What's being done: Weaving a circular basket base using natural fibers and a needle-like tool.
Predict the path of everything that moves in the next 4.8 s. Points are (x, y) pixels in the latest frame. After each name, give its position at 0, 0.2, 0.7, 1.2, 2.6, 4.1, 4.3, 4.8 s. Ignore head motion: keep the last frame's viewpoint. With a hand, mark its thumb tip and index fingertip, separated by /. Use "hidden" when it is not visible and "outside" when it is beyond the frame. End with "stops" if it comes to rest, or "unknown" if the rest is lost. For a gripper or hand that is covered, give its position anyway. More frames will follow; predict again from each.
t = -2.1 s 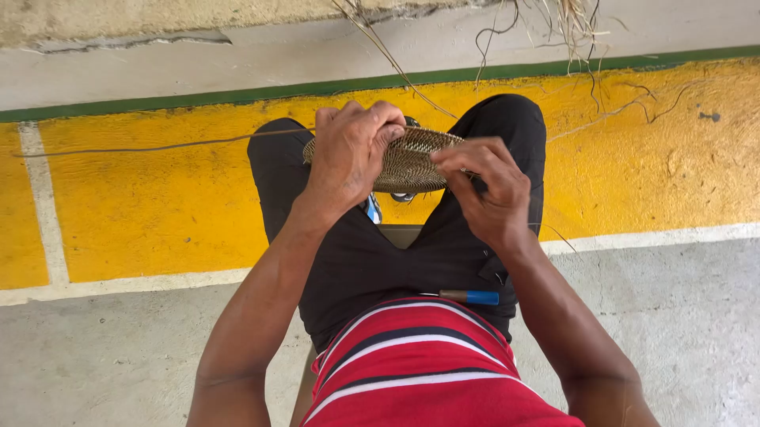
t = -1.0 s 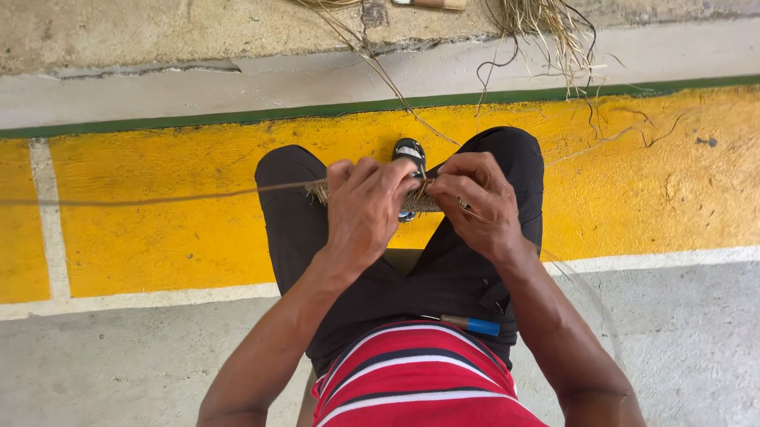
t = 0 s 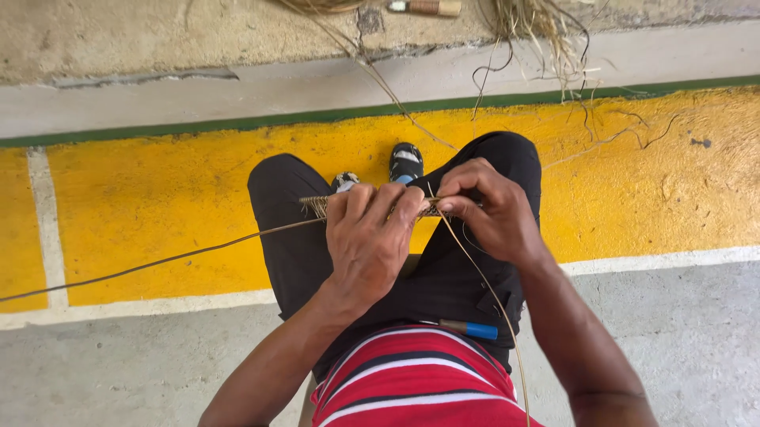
round woven basket base: (389, 206) (404, 192) (406, 185) (410, 183) (401, 190) (401, 199) (402, 199) (416, 195)
pale weaving fiber strand: (484, 282) (483, 266) (444, 234) (441, 109) (439, 111) (503, 197) (552, 159) (469, 283)
long dark core reed: (160, 261) (160, 206) (167, 181) (248, 188) (194, 178) (160, 210) (184, 208) (191, 214)
left hand: (420, 206)/(420, 190) (426, 182)/(419, 165) (433, 167)/(429, 155) (426, 168)/(427, 153) (430, 172)/(428, 158) (419, 165)/(434, 144) (421, 169)/(437, 146) (415, 174)/(439, 158)
right hand: (440, 204)/(449, 193) (439, 167)/(430, 164) (459, 92)/(448, 102) outside (547, 33)/(570, 14) (441, 172)/(443, 165) (438, 175)/(442, 165) (423, 154)/(413, 147)

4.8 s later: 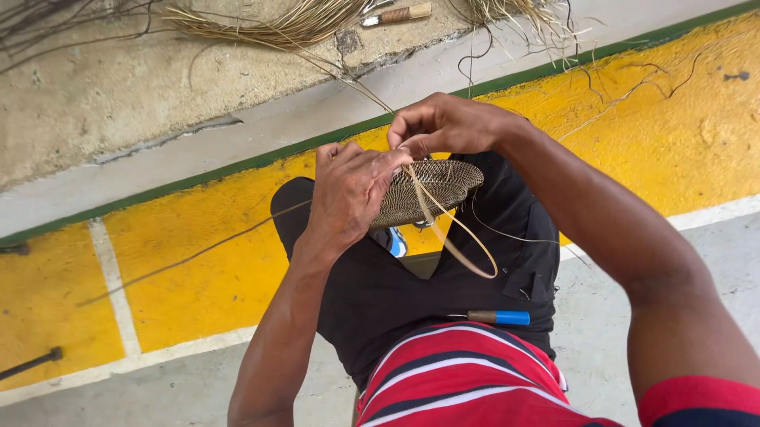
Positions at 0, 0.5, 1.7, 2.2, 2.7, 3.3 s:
pale weaving fiber strand: (475, 267) (400, 194) hidden (388, 113) (513, 92) (506, 96)
long dark core reed: (202, 250) (178, 268) (184, 274) (181, 272) (185, 273) (173, 272)
left hand: (394, 174)/(411, 154) (389, 170)/(400, 157) (390, 176)/(394, 157) (389, 180)/(392, 154) stops
right hand: (403, 155)/(394, 150) (399, 127)/(379, 119) unknown

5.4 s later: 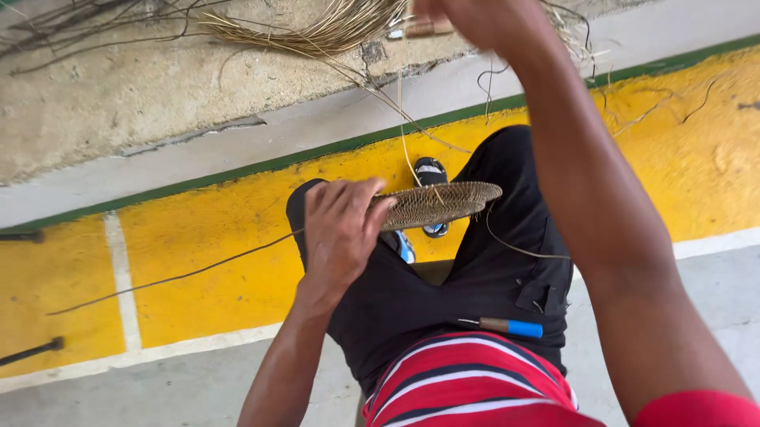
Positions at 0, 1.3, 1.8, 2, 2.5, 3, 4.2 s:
round woven basket base: (413, 206) (413, 211) (417, 206) (417, 208) (411, 210) (403, 216) (398, 218)
long dark core reed: (184, 275) (219, 296) (212, 250) (209, 261) (252, 270) (195, 309) (216, 280)
left hand: (394, 202)/(385, 178) (413, 238)/(414, 221) (414, 212)/(414, 200) (421, 225)/(411, 212) (430, 232)/(409, 236) (382, 268)/(363, 254) (400, 245)/(378, 236)

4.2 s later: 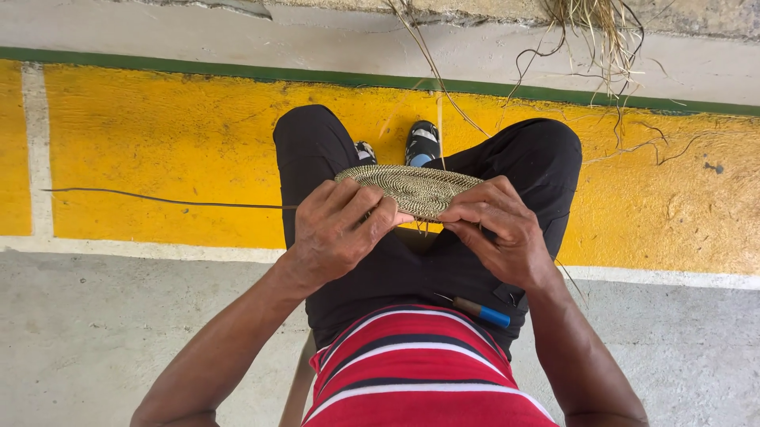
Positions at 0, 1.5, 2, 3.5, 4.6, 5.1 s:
round woven basket base: (416, 193) (432, 171) (432, 147) (434, 158) (431, 163) (431, 165)
blue-handled awl: (479, 311) (479, 311) (479, 311) (485, 197) (483, 220) (479, 214)
pale weaving fiber strand: (439, 125) (454, 97) (471, 54) (485, 65) stops
long dark core reed: (178, 202) (221, 196) (180, 79) (212, 111) (213, 117) (199, 125)
left hand: (410, 224)/(393, 208) (445, 172)/(456, 161) (471, 109)/(473, 95) (462, 155)/(454, 136) (457, 171)/(454, 148) (455, 174)/(446, 148)
right hand: (448, 229)/(445, 216) (477, 179)/(487, 159) (496, 80)/(481, 87) (473, 203)/(478, 166) (483, 204)/(466, 172) (472, 215)/(468, 180)

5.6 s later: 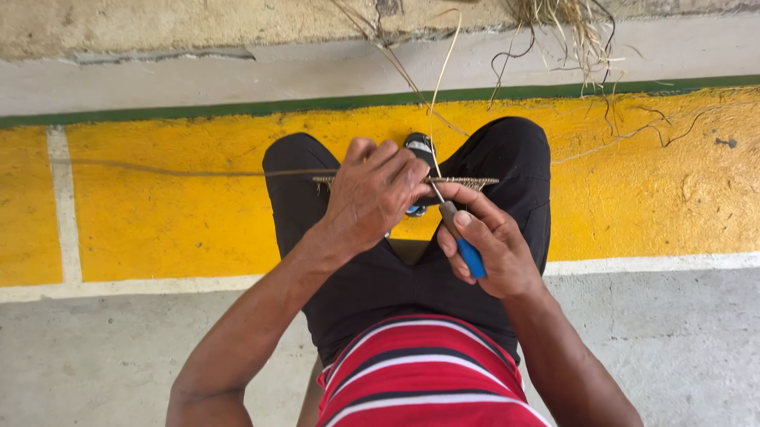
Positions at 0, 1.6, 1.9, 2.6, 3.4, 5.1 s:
blue-handled awl: (458, 234) (474, 328) stops
pale weaving fiber strand: (438, 83) hidden hidden (581, 112) (532, 217) hidden
long dark core reed: (196, 173) (168, 153) (180, 146) (181, 132) (190, 143) (156, 146)
left hand: (427, 191)/(419, 172) (427, 152)/(441, 141) (425, 148)/(444, 138) (424, 145)/(442, 134) (426, 158)/(444, 143) (420, 159)/(436, 148)
right hand: (461, 217)/(440, 193) (604, 28)/(591, 44) outside (456, 177)/(459, 175) (466, 150)/(460, 139) unknown

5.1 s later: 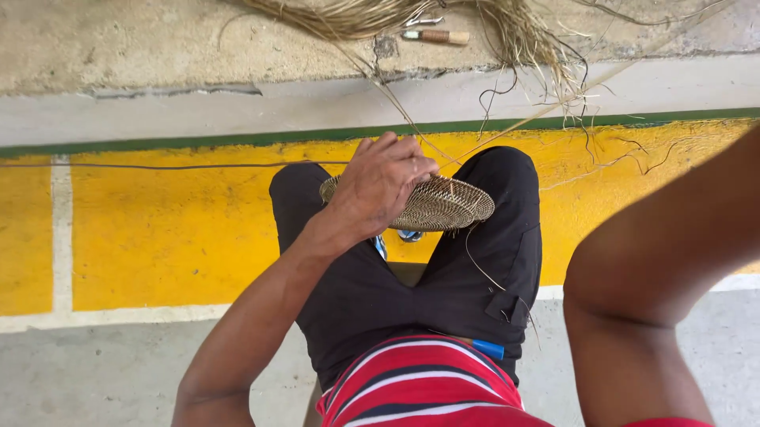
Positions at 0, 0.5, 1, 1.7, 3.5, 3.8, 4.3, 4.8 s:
round woven basket base: (408, 202) (409, 197) (407, 201) (409, 199) (426, 197) (418, 194) stops
pale weaving fiber strand: hidden (543, 126) (545, 148) (540, 155) (464, 110) (541, 128) (534, 122) (526, 141)
long dark core reed: (178, 167) (181, 164) (190, 164) (186, 166) (201, 178) (186, 157) (180, 171) (191, 170)

